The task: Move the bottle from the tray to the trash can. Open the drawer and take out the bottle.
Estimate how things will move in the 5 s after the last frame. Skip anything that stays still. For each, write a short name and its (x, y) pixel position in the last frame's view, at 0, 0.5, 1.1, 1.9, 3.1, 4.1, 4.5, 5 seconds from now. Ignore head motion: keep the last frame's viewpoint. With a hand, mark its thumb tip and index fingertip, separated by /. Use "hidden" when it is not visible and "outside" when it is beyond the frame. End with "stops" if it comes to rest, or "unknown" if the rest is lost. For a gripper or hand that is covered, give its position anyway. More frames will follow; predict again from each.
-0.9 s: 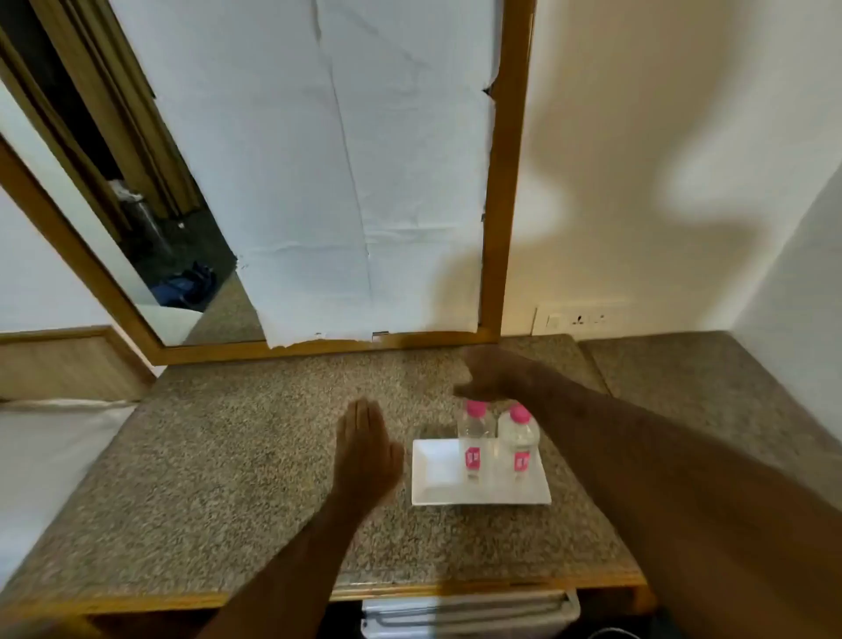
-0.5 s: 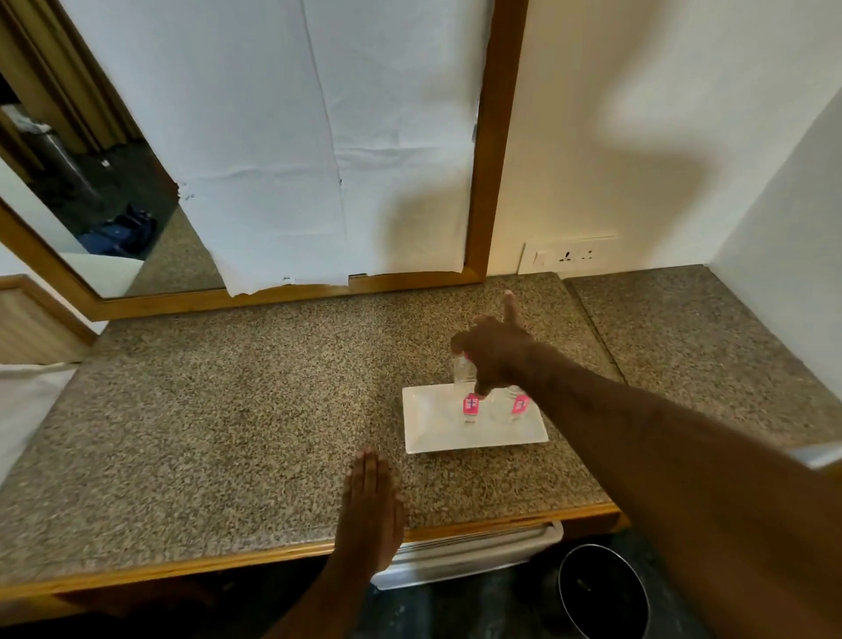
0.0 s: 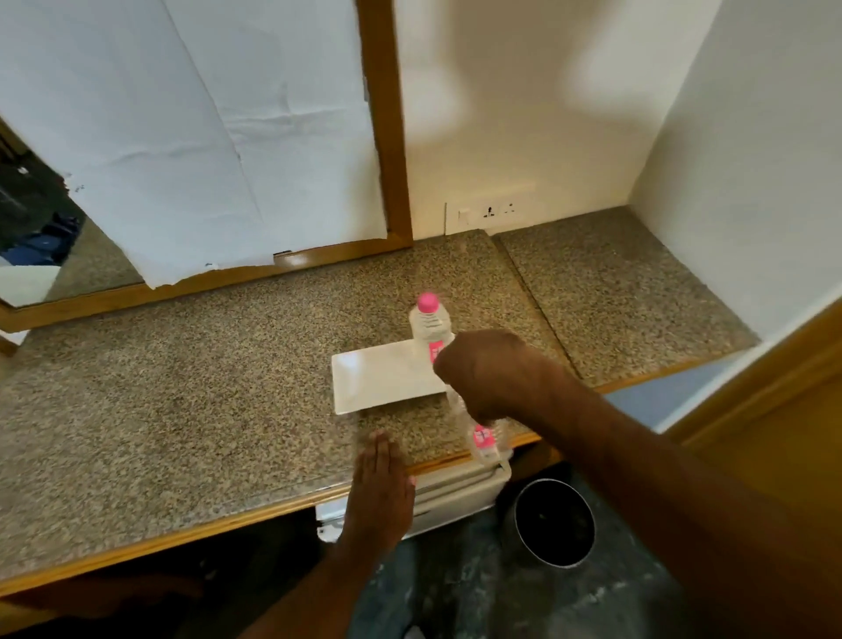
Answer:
clear water bottle with pink cap: (479, 428) (577, 504) (531, 523) (544, 524) stops
white mini fridge door: (434, 507) (434, 507) (434, 507) (437, 502) (446, 515) (504, 591) (515, 580) (533, 567)
left hand: (421, 485)/(402, 451) (498, 423)/(483, 393) (494, 423)/(478, 393) (358, 542)/(348, 514) (369, 595)/(360, 560) outside (449, 591)/(449, 591) (462, 519)/(472, 508)
right hand: (487, 396)/(472, 377) (586, 499)/(579, 484) (550, 521)/(549, 508) (399, 530)/(404, 509) (403, 556)/(401, 532) (472, 605)/(472, 595) (487, 604)/(484, 590) unknown

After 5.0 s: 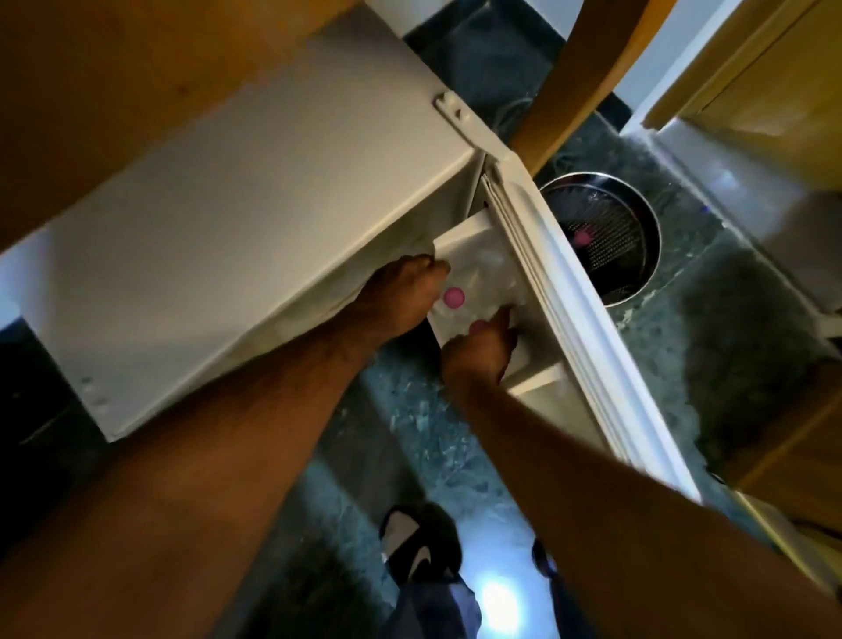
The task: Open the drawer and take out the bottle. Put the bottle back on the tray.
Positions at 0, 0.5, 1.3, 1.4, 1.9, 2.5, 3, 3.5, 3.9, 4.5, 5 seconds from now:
white mini fridge door: (572, 323) (572, 323) (572, 323) (572, 323) (546, 387) (395, 397) (307, 377) hidden hidden hidden hidden
clear water bottle with pink cap: (457, 299) (449, 309) (300, 394) (323, 408) (348, 465) (99, 571) (118, 538) hidden hidden hidden hidden
clear water bottle with pink cap: (465, 332) (474, 327) (631, 272) (645, 279) (622, 349) (495, 389) (420, 363) (487, 406) hidden hidden hidden
left hand: (427, 303)/(438, 278) (430, 317)/(439, 301) (289, 384)/(249, 327) (314, 398)/(267, 350) (336, 452)/(296, 430) (62, 552)/(37, 525) (90, 495)/(48, 482) unknown

